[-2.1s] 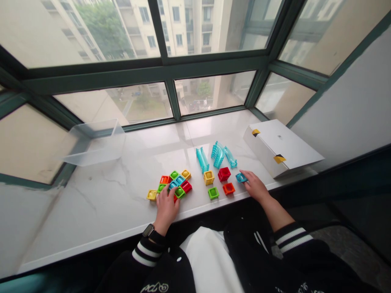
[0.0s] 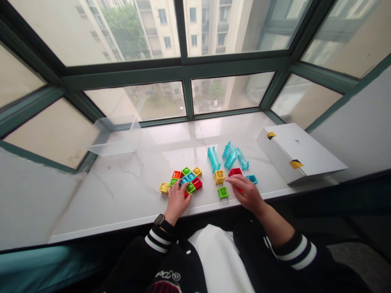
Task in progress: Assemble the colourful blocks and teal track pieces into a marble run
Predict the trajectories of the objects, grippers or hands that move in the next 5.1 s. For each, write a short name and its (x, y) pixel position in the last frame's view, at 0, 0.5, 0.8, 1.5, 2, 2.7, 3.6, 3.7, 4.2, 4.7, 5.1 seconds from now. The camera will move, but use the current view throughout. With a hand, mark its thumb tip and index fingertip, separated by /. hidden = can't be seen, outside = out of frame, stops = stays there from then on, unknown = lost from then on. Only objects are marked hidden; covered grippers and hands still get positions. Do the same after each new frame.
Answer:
yellow cube block: (165, 188) (166, 189) (168, 189) (167, 193) (166, 197) (195, 191) (200, 189) (200, 189) (208, 185) (228, 172) (228, 171)
left hand: (189, 193)/(188, 184) (170, 190)/(167, 183) (170, 189)/(169, 181) (165, 194)/(172, 183) (166, 198)/(170, 187) (191, 191)/(191, 182) (198, 196)/(196, 182) (199, 195)/(197, 182) (208, 190)/(205, 181) (213, 184)/(210, 174) (219, 182)/(215, 170)
right hand: (234, 186)/(225, 180) (203, 200)/(195, 195) (199, 202)/(191, 195) (200, 204)/(192, 194) (202, 204)/(194, 197) (199, 199)/(196, 183) (206, 194)/(200, 183) (206, 194)/(200, 183) (211, 191)/(206, 179) (232, 177)/(229, 165) (231, 175)/(227, 164)

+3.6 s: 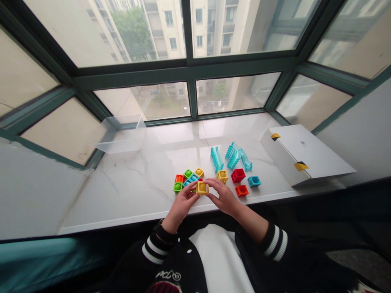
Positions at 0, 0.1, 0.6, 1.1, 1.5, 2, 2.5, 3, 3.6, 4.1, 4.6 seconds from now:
yellow cube block: (202, 188) (202, 188) (210, 185) (231, 172) (230, 171) (225, 170) stops
left hand: (201, 194)/(198, 181) (202, 194)/(199, 181) (211, 189)/(208, 180) (216, 183)/(213, 174) (222, 182)/(218, 170) (220, 180)/(219, 172) stops
right hand: (208, 193)/(203, 182) (209, 193)/(203, 182) (214, 190)/(209, 178) (235, 177)/(232, 165) (234, 175)/(230, 164) (230, 174)/(224, 164) (228, 173)/(221, 164) stops

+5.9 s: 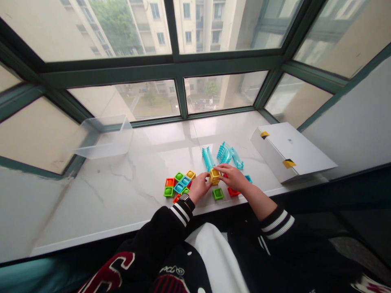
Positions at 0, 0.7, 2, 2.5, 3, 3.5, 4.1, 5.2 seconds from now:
green cube block: (186, 191) (186, 191) (186, 191) (186, 191) (187, 193) (186, 193) (190, 197) (194, 195)
left hand: (211, 183)/(212, 176) (207, 183)/(208, 174) (171, 195)/(169, 188) (180, 199)/(180, 189) (182, 201)/(183, 191) (181, 202)/(183, 191) (180, 202)/(183, 191) (184, 198)/(183, 187)
right hand: (219, 177)/(212, 168) (219, 176)/(212, 168) (223, 176)/(216, 169) (198, 203)/(191, 197) (192, 208)/(186, 196) (192, 210)/(187, 197) (195, 206)/(192, 203) (200, 200)/(200, 197)

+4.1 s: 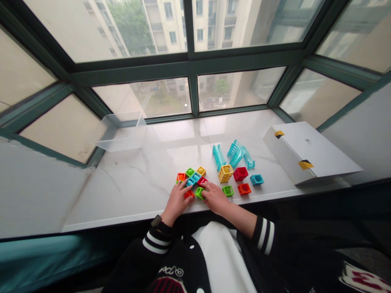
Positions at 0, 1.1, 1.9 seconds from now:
left hand: (190, 196)/(193, 185) (194, 192)/(194, 182) (202, 190)/(201, 187)
right hand: (204, 200)/(201, 197) (211, 195)/(211, 192) (209, 195)/(205, 182)

